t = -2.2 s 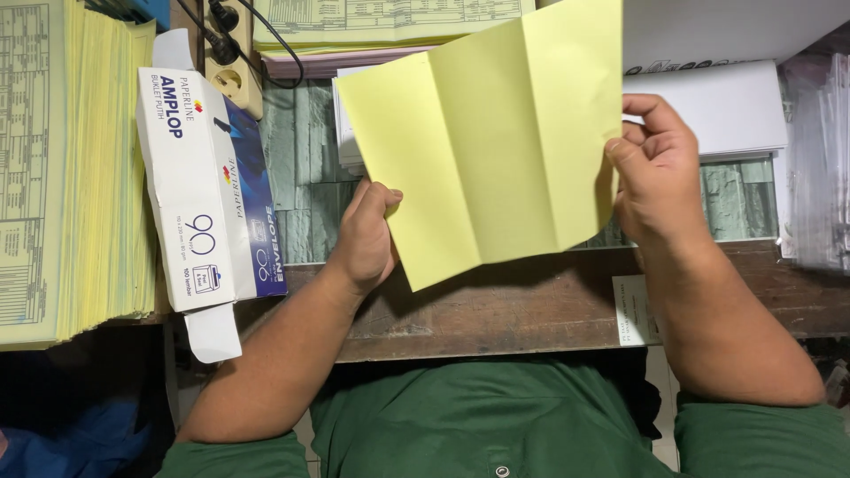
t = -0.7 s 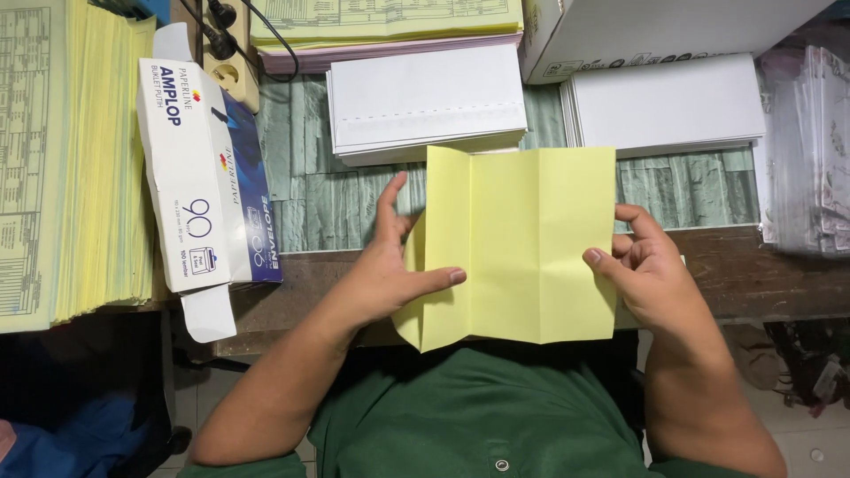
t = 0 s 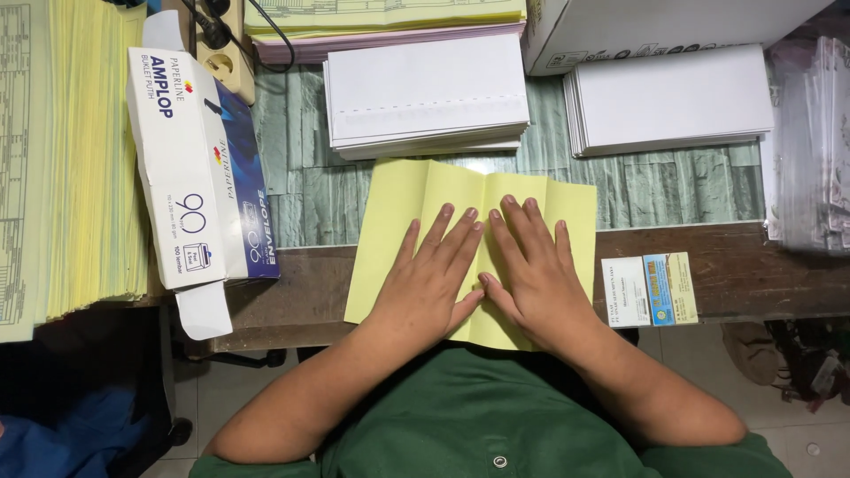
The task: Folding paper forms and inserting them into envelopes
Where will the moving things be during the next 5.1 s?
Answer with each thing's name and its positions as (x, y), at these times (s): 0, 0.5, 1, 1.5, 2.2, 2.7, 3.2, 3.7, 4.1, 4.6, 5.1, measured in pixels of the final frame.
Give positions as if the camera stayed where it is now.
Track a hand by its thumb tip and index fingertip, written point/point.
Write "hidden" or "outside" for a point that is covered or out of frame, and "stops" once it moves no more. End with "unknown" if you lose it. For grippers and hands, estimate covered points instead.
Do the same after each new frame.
left hand: (481, 294)/(480, 228) (482, 298)/(439, 217) (487, 307)/(441, 208) (486, 290)/(472, 197) (479, 281)/(446, 191) (441, 286)/(402, 191) (459, 296)/(431, 222) (469, 315)/(421, 229) (441, 310)/(389, 231) (456, 272)/(415, 185) (454, 271)/(412, 185)
right hand: (481, 276)/(491, 215) (476, 287)/(500, 213) (481, 276)/(486, 204) (471, 272)/(470, 195) (504, 260)/(532, 183) (505, 260)/(533, 183) (484, 277)/(502, 213) (490, 295)/(516, 222) (522, 293)/(556, 222) (498, 251)/(527, 178) (513, 249)/(532, 182)

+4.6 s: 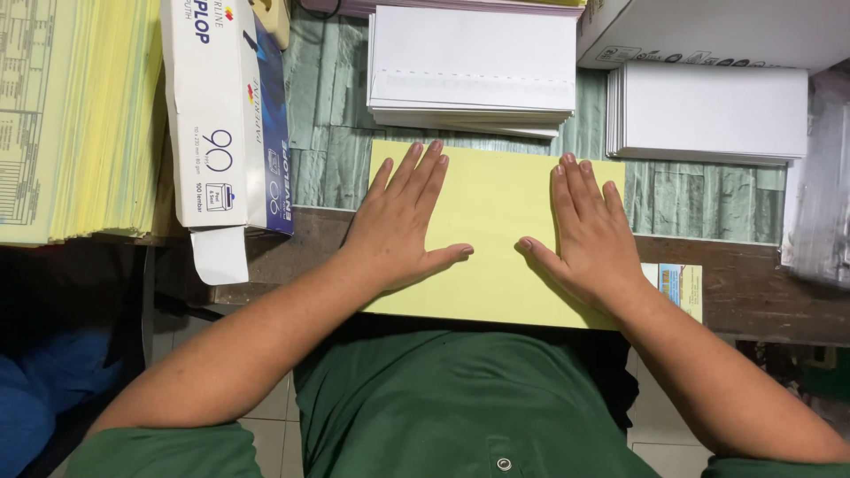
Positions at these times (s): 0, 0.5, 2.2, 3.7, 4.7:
creased yellow paper form: (494, 235) (494, 238) outside outside outside
white envelope: (473, 60) (473, 60) (473, 60) (473, 60) (525, 128)
left hand: (473, 255)/(444, 161) (472, 254)/(440, 161) (517, 240)/(515, 245) (505, 232)/(502, 234) (505, 216)/(517, 219)
right hand: (516, 240)/(554, 171) (532, 240)/(560, 175) outside outside (541, 133)/(547, 134)

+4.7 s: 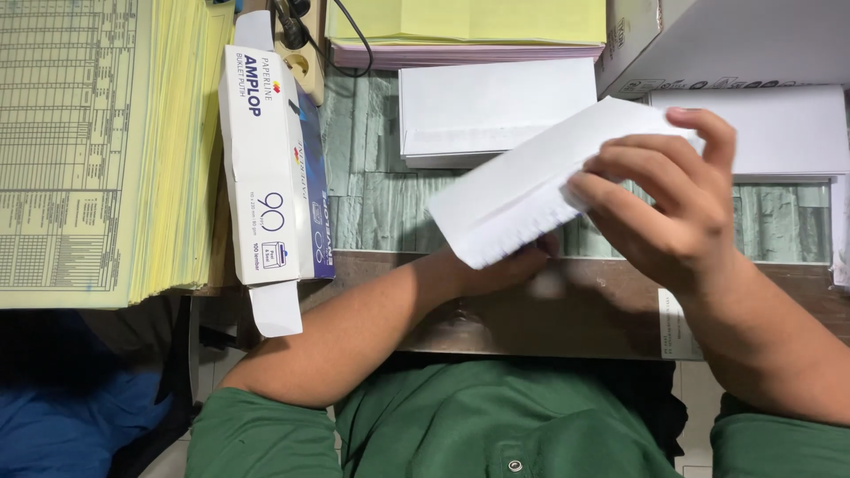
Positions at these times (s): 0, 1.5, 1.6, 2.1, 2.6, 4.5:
white envelope: (558, 179) (588, 217) (589, 218) (575, 211) (542, 258) (750, 126)
pink printed paper form: hidden (559, 242) (559, 242) (636, 249) (593, 213) (554, 188)
left hand: (538, 254)/(551, 256) (543, 239)/(519, 157) (546, 240)/(519, 158) (561, 256)/(519, 159) (500, 187)/(565, 208) (541, 216)/(554, 207)
right hand: (575, 185)/(580, 184) (597, 288)/(599, 252) (593, 291)/(575, 239) (694, 318)/(653, 278) (713, 215)/(680, 249) (849, 149)/(842, 123)

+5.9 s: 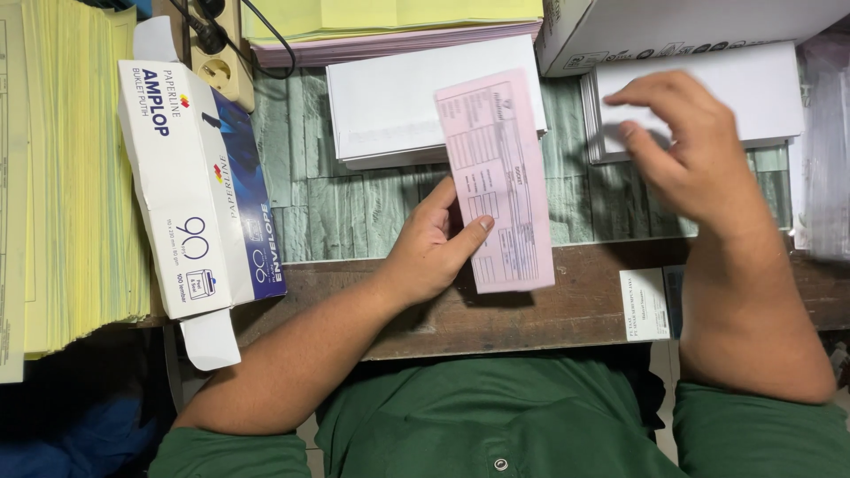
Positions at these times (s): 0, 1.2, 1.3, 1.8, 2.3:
pink printed paper form: (495, 182) (489, 160) (495, 146) (499, 240) (480, 274)
left hand: (488, 222)/(493, 178) (463, 232)/(469, 205) (453, 217)/(427, 165) (432, 277)/(346, 166) (474, 291)/(466, 230)
right hand: (626, 121)/(616, 100) (582, 136)/(575, 140) (610, 126)/(602, 126) (629, 249)/(641, 183) (506, 294)/(526, 224)

